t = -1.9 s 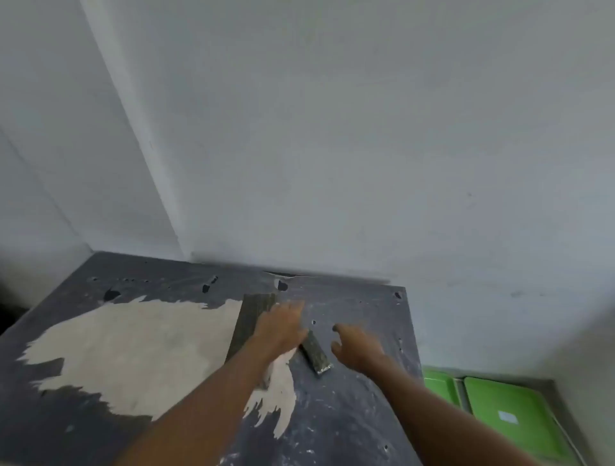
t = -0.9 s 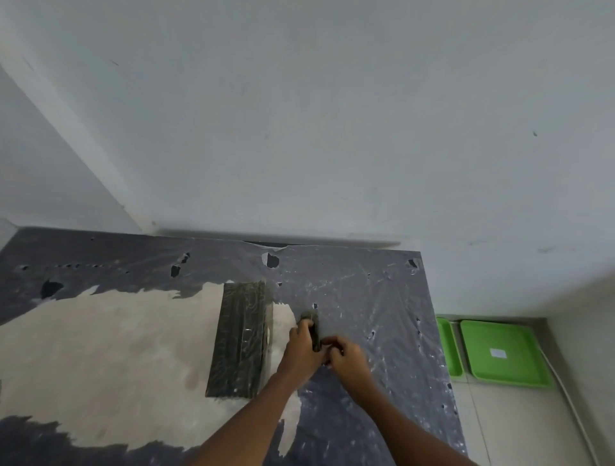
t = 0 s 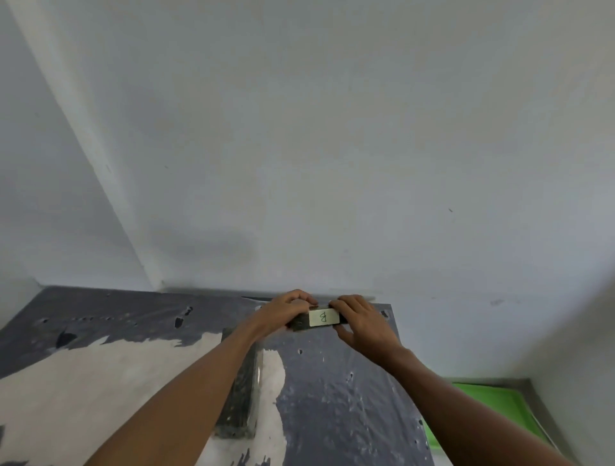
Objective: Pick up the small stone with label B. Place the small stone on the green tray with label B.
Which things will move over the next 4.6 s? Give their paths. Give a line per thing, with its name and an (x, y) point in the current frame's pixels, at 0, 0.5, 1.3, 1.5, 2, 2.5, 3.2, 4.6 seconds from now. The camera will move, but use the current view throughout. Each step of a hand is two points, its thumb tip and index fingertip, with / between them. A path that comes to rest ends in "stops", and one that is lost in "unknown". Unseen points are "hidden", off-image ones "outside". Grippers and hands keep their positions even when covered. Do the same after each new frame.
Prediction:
small dark stone labeled B: (320, 318) (328, 299) (358, 328) (374, 347) (480, 422) outside (589, 436) (478, 404)
left hand: (310, 308)/(318, 306) (320, 292)/(308, 277) (341, 327)/(338, 317) (360, 345)/(357, 335) (411, 397)/(413, 395) (549, 422)/(534, 392) (547, 443)/(535, 419) (464, 426)/(459, 408)
right hand: (335, 325)/(332, 305) (330, 320)/(339, 301) (372, 344)/(376, 318) (382, 364)/(378, 336) (489, 443)/(481, 411) outside (595, 444)/(583, 425) (486, 409)/(479, 399)

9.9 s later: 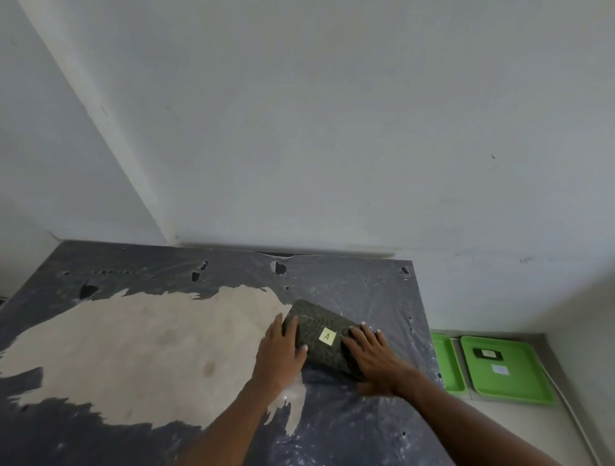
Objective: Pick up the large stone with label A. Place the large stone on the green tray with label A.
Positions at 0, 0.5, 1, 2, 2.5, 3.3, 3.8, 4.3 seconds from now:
large dark stone labeled A: (324, 340) (337, 347) (371, 346) (514, 360) (492, 349) (437, 352) (416, 349) (410, 345)
left hand: (306, 343)/(295, 315) (323, 371)/(325, 314) (367, 380)/(357, 320) (538, 398)/(518, 331) (509, 372)/(494, 322) (443, 373)/(439, 341) (419, 365)/(415, 333) (411, 355)/(417, 336)
right hand: (352, 387)/(342, 335) (359, 376)/(348, 336) (401, 372)/(405, 326) (613, 392)/(605, 356) (569, 367)/(563, 342) (477, 381)/(480, 363) (453, 374)/(454, 359) (445, 378)/(446, 364)

